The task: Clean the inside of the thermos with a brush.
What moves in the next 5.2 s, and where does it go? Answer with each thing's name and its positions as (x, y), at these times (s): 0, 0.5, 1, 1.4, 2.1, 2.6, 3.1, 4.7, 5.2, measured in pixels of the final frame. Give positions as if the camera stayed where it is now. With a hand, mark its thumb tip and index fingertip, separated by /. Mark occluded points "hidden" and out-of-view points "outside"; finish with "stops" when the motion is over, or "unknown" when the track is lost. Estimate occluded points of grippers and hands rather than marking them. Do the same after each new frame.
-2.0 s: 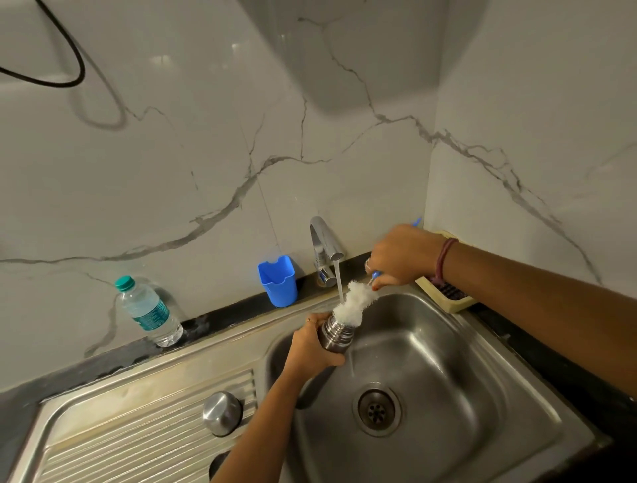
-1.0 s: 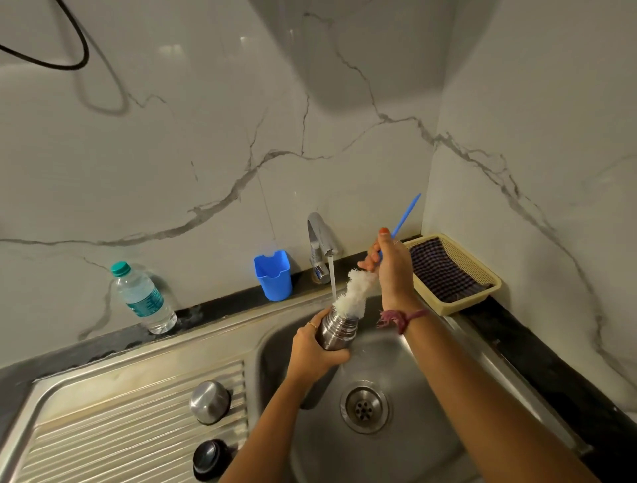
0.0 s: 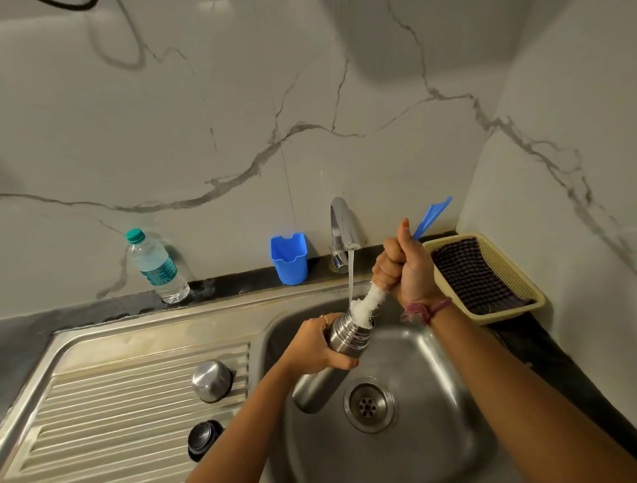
stainless steel thermos: (331, 364) (330, 346) (334, 338) (329, 336) (334, 332) (334, 331) (334, 332) (333, 329) (340, 333)
blue and white bottle brush: (381, 284) (384, 293) (364, 294) (356, 290) (364, 292) (365, 289) (363, 293) (359, 293) (370, 297)
left hand: (353, 365)/(352, 326) (358, 350)/(348, 307) (359, 338)/(345, 299) (353, 334)/(340, 297) (355, 333)/(342, 295) (357, 330)/(342, 294) (356, 334)/(344, 297) (356, 332)/(339, 294) (364, 338)/(349, 301)
right hand: (405, 220)/(405, 260) (404, 250)/(388, 285) (371, 259)/(373, 264) (373, 255)/(367, 252) (386, 268)/(382, 263) (380, 257)/(384, 256) (382, 269)/(378, 263) (347, 254)/(347, 241) (373, 331)/(369, 293)

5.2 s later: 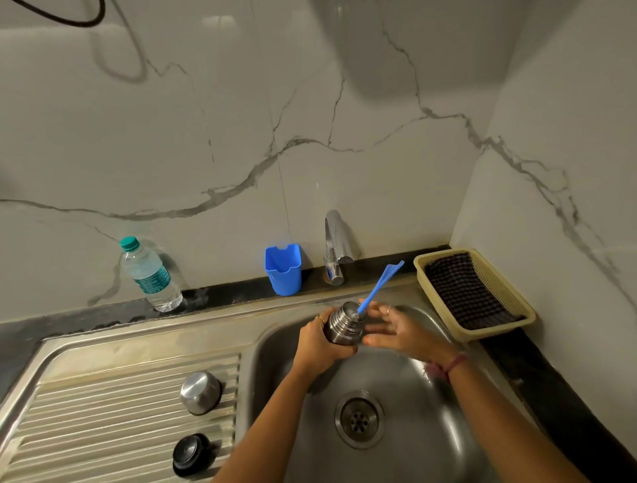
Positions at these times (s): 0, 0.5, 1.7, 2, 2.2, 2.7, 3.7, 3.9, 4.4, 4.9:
stainless steel thermos: (331, 346) (336, 368) (322, 357) (315, 340) (315, 347) (323, 352) (324, 340) (323, 343) (328, 351) (330, 353)
blue and white bottle brush: (362, 310) (368, 323) (371, 305) (370, 315) (372, 348) (385, 359) (390, 356) (391, 359) (395, 380) (398, 380)
left hand: (355, 351)/(341, 313) (359, 373)/(346, 329) (292, 341)/(300, 367) (289, 334)/(280, 366) (295, 334)/(276, 373) (301, 337)/(271, 369) (304, 318)/(267, 346) (305, 323)/(269, 350) (311, 320)/(301, 340) (315, 321)/(319, 336)
right hand: (364, 344)/(361, 306) (348, 337)/(361, 316) (343, 327)/(359, 300) (421, 347)/(415, 262) (418, 339)/(395, 286) (405, 365)/(404, 364) (411, 362)/(411, 361) (420, 370)/(407, 347) (416, 388)/(405, 364) (423, 401)/(411, 365)

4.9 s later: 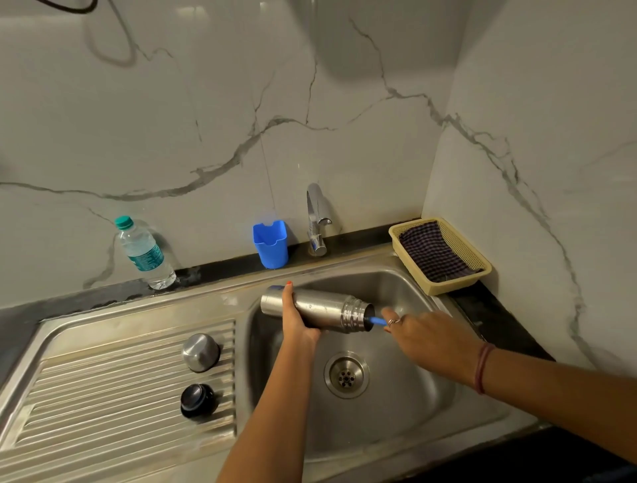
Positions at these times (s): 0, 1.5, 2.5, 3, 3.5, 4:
stainless steel thermos: (317, 309) (313, 312) (312, 324) (314, 325) (317, 330) (317, 332)
blue and white bottle brush: (374, 321) (370, 322) (369, 332) (368, 331) (372, 344) (371, 343)
left hand: (302, 280)/(306, 297) (304, 291)/(312, 302) (298, 302)/(313, 310) (302, 304)/(317, 314) (305, 305)/(320, 319) (311, 306)/(328, 325)
right hand: (395, 333)/(385, 307) (380, 321)/(382, 318) (377, 331)/(388, 345) (375, 324)/(382, 328) (379, 342)/(385, 365) (383, 339)/(382, 333)

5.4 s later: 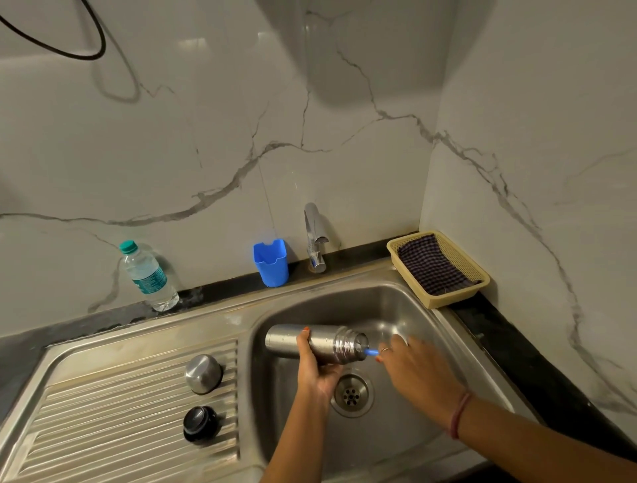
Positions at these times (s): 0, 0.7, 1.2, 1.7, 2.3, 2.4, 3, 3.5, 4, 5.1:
stainless steel thermos: (317, 343) (315, 345) (313, 341) (310, 342) (308, 340) (308, 340) (307, 340) (300, 335) (306, 338) (308, 334)
left hand: (316, 327)/(327, 340) (317, 329)/(330, 339) (316, 325)/(327, 333) (310, 325)/(321, 333) (312, 324)/(323, 335) (311, 324)/(323, 334) (311, 322)/(320, 334) (304, 320)/(311, 330) (308, 324)/(317, 333) (310, 320)/(316, 331)
right hand: (382, 367)/(391, 361) (379, 354)/(375, 353) (382, 361)/(387, 350) (383, 368)/(376, 348) (377, 352)/(380, 343) (396, 371)/(393, 362) (402, 376)/(391, 357) (388, 355)/(393, 366) (376, 359)/(375, 380) (368, 350)/(371, 361)

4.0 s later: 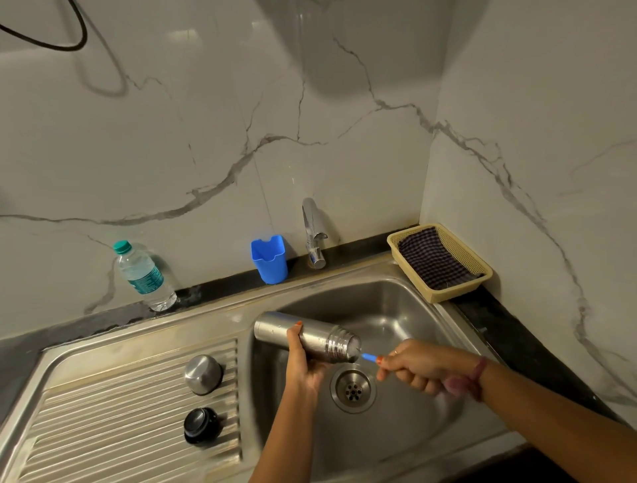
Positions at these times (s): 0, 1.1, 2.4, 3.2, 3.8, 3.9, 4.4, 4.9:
blue and white bottle brush: (365, 357) (362, 349) (376, 345) (376, 346) (368, 348) (367, 347) (364, 351) (367, 347)
right hand: (379, 357)/(378, 378) (370, 348)/(373, 359) (391, 346)/(392, 361) (390, 348)/(393, 355) (404, 354)/(391, 347) (412, 358)/(392, 340) (377, 350)/(379, 353) (382, 339)/(381, 363)

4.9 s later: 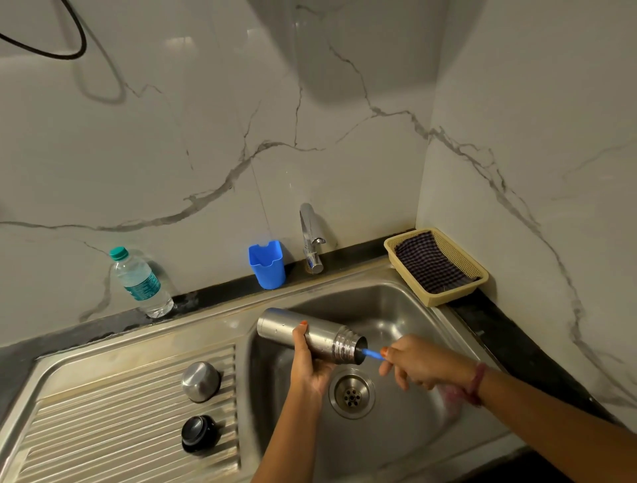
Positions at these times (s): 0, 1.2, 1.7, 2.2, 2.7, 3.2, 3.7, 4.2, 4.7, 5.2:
stainless steel thermos: (312, 336) (305, 337) (297, 334) (280, 328) (284, 329) (279, 328) (266, 326) (268, 323) (268, 321) (266, 317)
blue and white bottle brush: (366, 352) (362, 351) (360, 346) (365, 342) (372, 349) (374, 354) (384, 356) (391, 352) (391, 348) (394, 346)
left hand: (314, 324)/(323, 333) (308, 325)/(315, 334) (299, 322)/(305, 332) (285, 315)/(288, 326) (288, 314)/(289, 326) (283, 316)/(284, 326) (271, 313)/(271, 325) (273, 309)/(272, 321) (272, 303)/(272, 315) (271, 298)/(270, 313)
right hand: (381, 343)/(380, 367) (371, 332)/(376, 347) (372, 341)/(378, 364) (386, 339)/(387, 348) (394, 347)/(394, 351) (394, 354)/(396, 377) (413, 362)/(417, 378) (421, 358)/(427, 374) (419, 354)/(418, 349) (422, 354)/(423, 351)

